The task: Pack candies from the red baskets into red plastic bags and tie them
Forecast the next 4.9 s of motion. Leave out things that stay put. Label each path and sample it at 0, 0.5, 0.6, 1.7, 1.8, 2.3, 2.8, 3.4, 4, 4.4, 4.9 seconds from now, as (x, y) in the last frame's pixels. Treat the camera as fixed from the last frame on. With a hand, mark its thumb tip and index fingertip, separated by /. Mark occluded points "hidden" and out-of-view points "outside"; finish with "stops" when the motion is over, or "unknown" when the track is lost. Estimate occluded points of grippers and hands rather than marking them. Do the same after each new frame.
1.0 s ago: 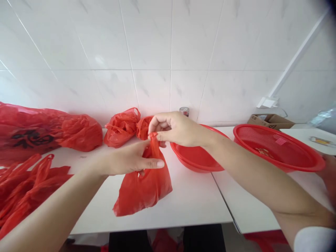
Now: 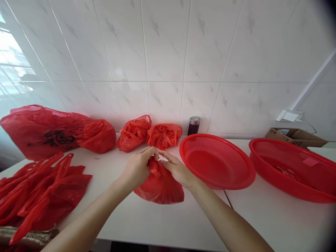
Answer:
red plastic bag: (159, 184) (150, 195) (147, 195) (148, 190) (149, 190) (149, 191) (151, 191) (81, 197) (81, 200) (77, 199) (75, 194)
left hand: (148, 165)/(156, 163) (139, 183)/(146, 177) (135, 188)/(141, 185) (129, 190)/(134, 186) (129, 190)/(135, 186) (128, 193)/(129, 205) (150, 178)/(149, 174) (83, 180)/(79, 181) (84, 187)/(72, 188) (74, 189)/(62, 190) (76, 179)/(70, 175)
right hand: (159, 159)/(153, 154) (164, 158)/(161, 164) (165, 158)/(162, 163) (161, 163)/(162, 165) (161, 163)/(162, 165) (168, 159)/(165, 163) (167, 158)/(165, 163) (164, 160)/(164, 162) stops

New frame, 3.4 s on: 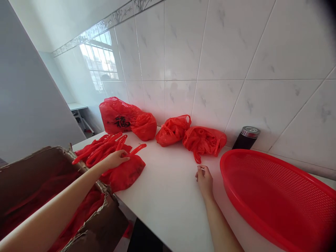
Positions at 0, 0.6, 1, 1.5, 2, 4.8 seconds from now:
red plastic bag: (127, 170) (126, 172) (124, 169) (123, 165) (137, 158) (137, 158)
left hand: (130, 157)/(127, 157) (129, 163)/(123, 160) (123, 161)/(117, 158) (126, 155)/(123, 150) (171, 187)/(170, 183) (185, 167)/(184, 168)
right hand: (199, 167)/(197, 169) (198, 167)/(197, 170) (197, 168)/(196, 170) (196, 168)/(196, 170) (188, 183)/(184, 182) (205, 171)/(203, 166)

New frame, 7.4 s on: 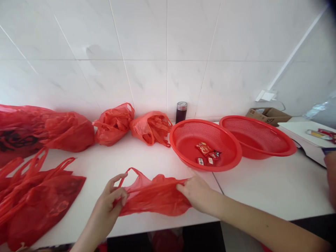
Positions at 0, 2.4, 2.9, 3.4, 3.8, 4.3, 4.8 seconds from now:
red plastic bag: (156, 196) hidden (170, 192) (169, 193) (167, 197) (156, 197) (147, 196)
handful of wrapped candies: (207, 153) (176, 182) (177, 183) (177, 183) (171, 188) (162, 191) (153, 193)
red candy with white label: (211, 161) (211, 161) (199, 163) (181, 167) hidden hidden hidden
round red plastic basket: (205, 145) (205, 145) (205, 145) (205, 145) (205, 145) (205, 145) (215, 146)
right hand: (187, 196)/(181, 192) (186, 189)/(178, 183) (207, 165)/(201, 156) (185, 165)/(180, 163) (209, 202)/(206, 199) (221, 172)/(210, 161) (208, 171)/(202, 159)

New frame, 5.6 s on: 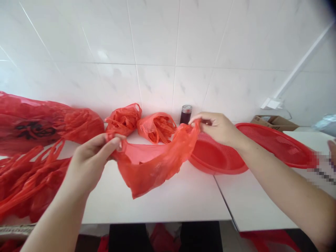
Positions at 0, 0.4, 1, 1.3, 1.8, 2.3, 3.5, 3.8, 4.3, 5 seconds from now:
red plastic bag: (155, 165) (147, 158) (149, 161) (142, 170) (146, 160) (147, 171) (148, 163) (155, 166) (155, 167) (155, 171)
left hand: (116, 139)/(118, 140) (125, 118)/(125, 123) (155, 130)/(148, 137) (145, 123)/(144, 134) (142, 145)/(146, 145) (137, 147)/(147, 138) (140, 157)/(140, 151) (143, 158)/(146, 154) (139, 168)/(145, 156) (140, 175)/(144, 176)
right hand: (196, 124)/(190, 126) (184, 116)/(182, 116) (141, 119)/(130, 116) (150, 128)/(148, 126) (151, 128)/(143, 127) (150, 142)/(152, 143) (159, 147)/(154, 148) (166, 146)/(164, 147) (167, 147)/(166, 149) (172, 145)/(170, 146)

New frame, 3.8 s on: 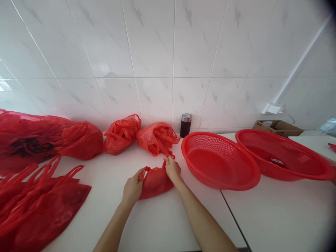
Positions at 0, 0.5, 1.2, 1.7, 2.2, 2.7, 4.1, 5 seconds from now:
red plastic bag: (155, 182) (156, 180) (155, 185) (164, 182) (161, 193) (81, 203) (69, 208) (95, 179)
left hand: (142, 172)/(146, 168) (138, 183)/(145, 170) (140, 193)/(143, 194) (160, 177)/(160, 170) (158, 177)/(156, 185) (84, 183)/(88, 186) (64, 200)/(57, 195) (154, 172)/(153, 163)
right hand: (167, 158)/(164, 159) (168, 159)/(167, 161) (173, 156)/(171, 157) (177, 156)/(172, 157) (175, 155)/(171, 158) (170, 158)/(170, 159) (167, 160)/(168, 161) (167, 204)/(163, 201)

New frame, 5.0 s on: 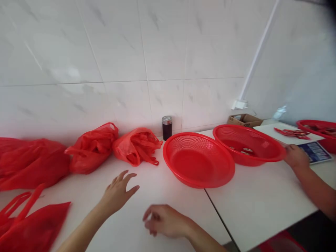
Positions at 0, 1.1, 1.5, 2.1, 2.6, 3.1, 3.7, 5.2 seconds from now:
red plastic bag: hidden (143, 171) (163, 184) (152, 193) (131, 206) (126, 203) (122, 220) hidden
left hand: (134, 187)/(133, 176) (129, 158)/(133, 147) (137, 179)/(135, 166) (139, 226)/(143, 213) (99, 228)/(105, 201) (107, 237)/(84, 235) (117, 220)/(118, 223) unknown
right hand: (150, 222)/(146, 220) (153, 204)/(151, 209) (168, 227)/(162, 223) (158, 205)/(150, 191) (149, 218)/(148, 201) (167, 197)/(157, 190) (160, 215)/(143, 209) (208, 164)/(214, 155)

